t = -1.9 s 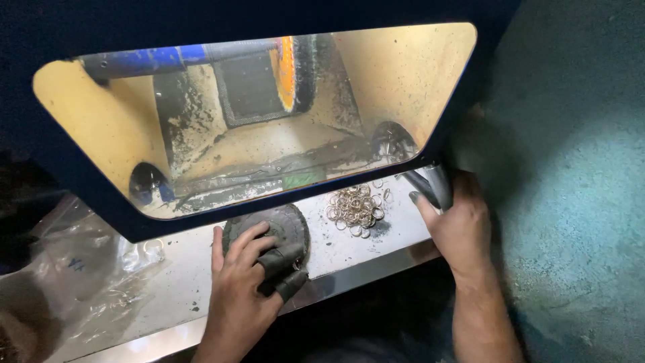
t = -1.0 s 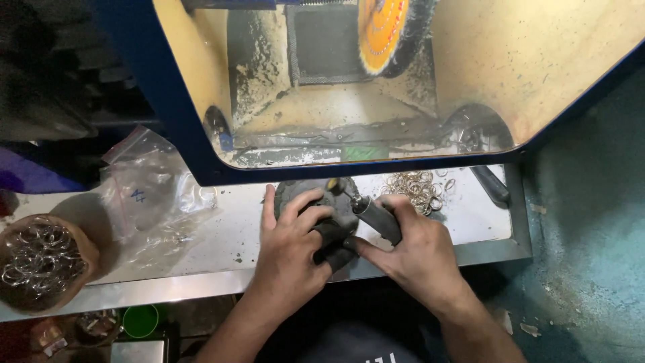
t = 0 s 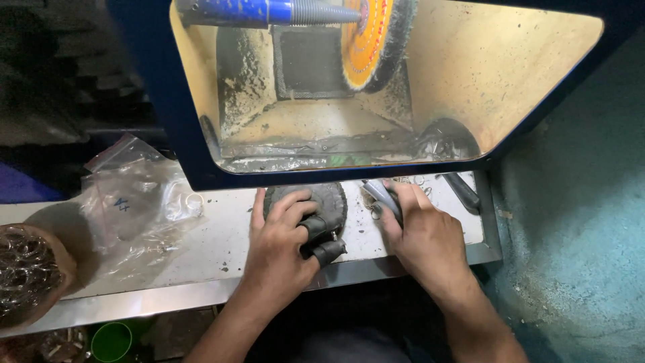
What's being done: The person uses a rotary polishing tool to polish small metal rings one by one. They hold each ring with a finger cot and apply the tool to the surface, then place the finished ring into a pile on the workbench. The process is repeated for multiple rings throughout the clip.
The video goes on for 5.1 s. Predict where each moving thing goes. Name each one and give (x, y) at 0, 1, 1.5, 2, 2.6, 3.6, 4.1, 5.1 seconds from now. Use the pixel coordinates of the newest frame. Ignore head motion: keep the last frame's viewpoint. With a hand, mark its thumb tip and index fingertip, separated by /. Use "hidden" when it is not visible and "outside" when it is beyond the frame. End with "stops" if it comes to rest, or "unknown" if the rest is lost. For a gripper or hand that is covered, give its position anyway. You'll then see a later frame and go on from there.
rotary polishing handpiece: (384, 200) (386, 236) (403, 231) (394, 236) (385, 237) (376, 234) stops
left hand: (340, 249)/(318, 241) (338, 251)/(330, 231) (339, 253)/(338, 227) (339, 252)/(339, 232) (338, 251)/(338, 226) stops
right hand: (383, 211)/(389, 184) (372, 237)/(384, 222) (386, 239)/(404, 218) (379, 245)/(394, 224) (369, 244)/(385, 223) (363, 239)/(376, 220) stops

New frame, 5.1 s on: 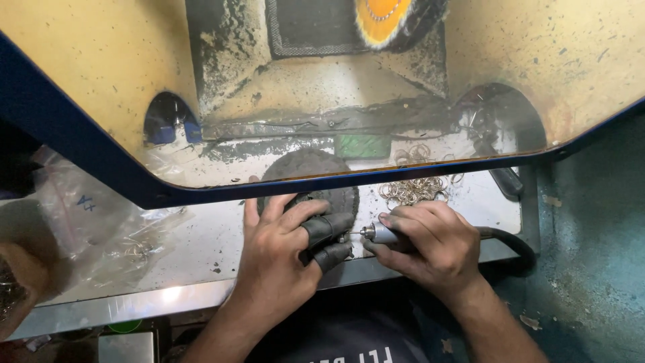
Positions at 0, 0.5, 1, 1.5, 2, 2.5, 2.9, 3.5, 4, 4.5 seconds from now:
rotary polishing handpiece: (388, 235) (451, 225) (430, 215) (399, 189) (395, 191) (404, 195) (405, 195) (371, 227) (350, 212) (331, 190)
small silver ring: (342, 239) (341, 239) (344, 233) (346, 223) (345, 223) (346, 229) (338, 221) (344, 232) (321, 218) hidden
left hand: (343, 246)/(338, 228) (346, 250)/(343, 221) (349, 252)/(342, 214) (335, 251)/(321, 205) (316, 259)/(307, 222) (310, 261)/(301, 240) (318, 252)/(302, 235) (279, 253)/(252, 214) (263, 262)/(246, 231) (275, 266)/(262, 232)
right hand: (370, 242)/(387, 219) (428, 232)/(459, 212) (377, 244)/(433, 188) (362, 217)/(409, 182) (360, 215)/(386, 159) (370, 227)/(410, 175) (370, 214)/(399, 161) (350, 239)/(347, 194) (336, 230)/(325, 183) (323, 214)/(341, 199)

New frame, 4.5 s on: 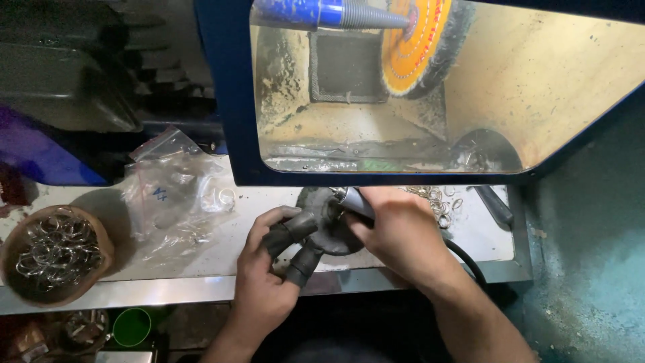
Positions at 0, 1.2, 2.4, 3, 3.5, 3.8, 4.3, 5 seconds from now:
rotary polishing handpiece: (355, 202) (484, 204) (434, 258) (431, 250) (449, 262) (443, 267) (437, 271) (431, 272)
small silver ring: hidden hidden (371, 265) (383, 262) stops
left hand: (313, 249)/(307, 219) (342, 266)/(345, 235) (365, 279)/(357, 241) (374, 291)/(368, 237) (362, 269)/(345, 231) (361, 282)/(363, 249) (359, 284)/(361, 257) (361, 282)/(366, 258)
right hand: (347, 221)/(362, 210) (465, 205)/(480, 207) (394, 267)/(404, 243) (402, 257)/(408, 233) (406, 263)/(436, 242) (403, 266)/(432, 248) (397, 272)/(426, 251) (391, 272)/(416, 249)

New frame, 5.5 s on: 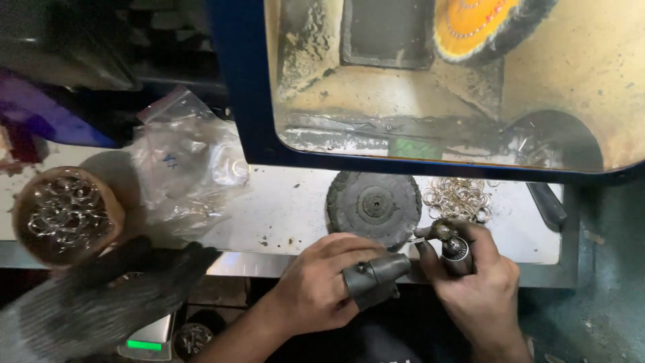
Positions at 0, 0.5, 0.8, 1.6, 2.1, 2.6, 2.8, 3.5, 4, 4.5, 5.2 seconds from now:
rotary polishing handpiece: (456, 254) (450, 249) (426, 234) (439, 217) (457, 226) (459, 227) (463, 223) (477, 209) (463, 192) (468, 239) (443, 248)
small silver ring: (418, 240) (414, 238) (404, 235) (410, 236) (410, 238) (410, 236) (405, 238) (406, 241) (414, 209) (392, 246) (395, 244)
left hand: (369, 286)/(389, 261) (342, 298)/(353, 270) (362, 287)/(368, 258) (383, 255)/(381, 233) (409, 251)/(401, 220) (408, 251)/(400, 220) (404, 255)/(384, 230) (416, 258)/(389, 236) (418, 218)/(402, 207) (397, 261)/(401, 231) (386, 252)/(405, 225)
right hand: (423, 251)/(450, 227) (425, 248)/(445, 221) (409, 238)/(419, 210) (416, 236)/(434, 180) (421, 241)/(450, 193) (419, 241)/(454, 195) (415, 239)/(463, 195) (460, 214)/(482, 190) (454, 200)/(479, 185) (455, 244)/(480, 228) (429, 254)/(439, 233)

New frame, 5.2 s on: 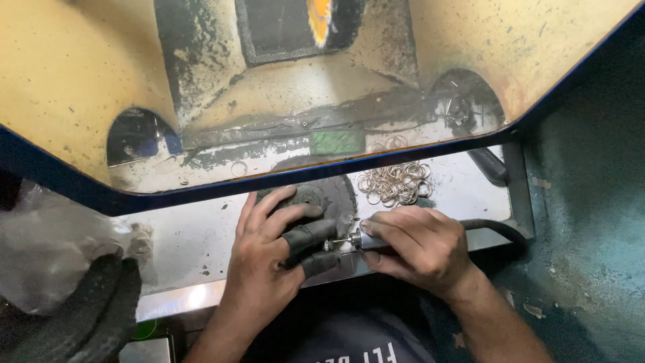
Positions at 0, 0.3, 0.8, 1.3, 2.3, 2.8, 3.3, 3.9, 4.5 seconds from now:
rotary polishing handpiece: (376, 238) (375, 237) (373, 238) (373, 236) (373, 240) (405, 232) (371, 240) (419, 230) (416, 231)
left hand: (323, 254)/(331, 225) (297, 260)/(330, 230) (311, 253)/(329, 231) (325, 253)/(329, 227) (307, 261)/(314, 250) (319, 253)/(325, 237) (311, 253)/(323, 236) (289, 249)/(266, 214) (208, 199)/(202, 153)
right hand: (363, 247)/(370, 223) (361, 244)/(368, 224) (359, 246)/(367, 224) (359, 247)/(367, 223) (360, 251)/(367, 226) (386, 237)/(410, 212) (360, 250)/(365, 226) (391, 241)/(425, 214) (397, 234)/(420, 213)

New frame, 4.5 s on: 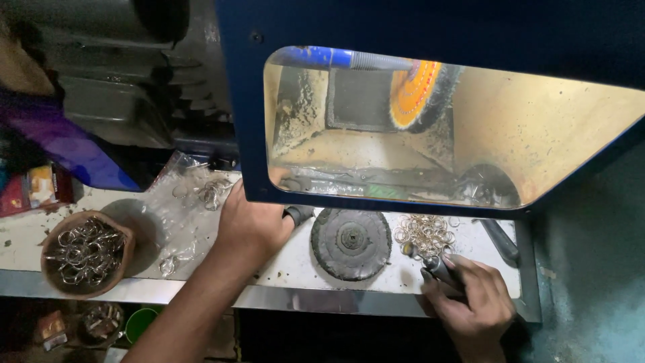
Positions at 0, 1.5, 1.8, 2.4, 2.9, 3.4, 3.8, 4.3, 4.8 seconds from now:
rotary polishing handpiece: (443, 274) (477, 227) (483, 261) (399, 261) (410, 256) (451, 231) (440, 244) (435, 235) (419, 251)
small silver ring: hidden hidden (451, 251) (370, 271) (378, 270) stops
left hand: (284, 211)/(290, 177) (298, 204)/(301, 182) (302, 208)/(303, 189) (352, 303)/(347, 249) (383, 284)/(375, 252) (384, 283)/(370, 256) (382, 282)/(358, 265) stops
right hand: (428, 274)/(449, 260) (463, 228)/(480, 236) (460, 257)/(464, 245) (373, 268)/(394, 254) (380, 267)/(407, 240) (410, 237)/(453, 233) (425, 247)/(446, 226) (421, 235)/(441, 218) (384, 267)/(427, 234)

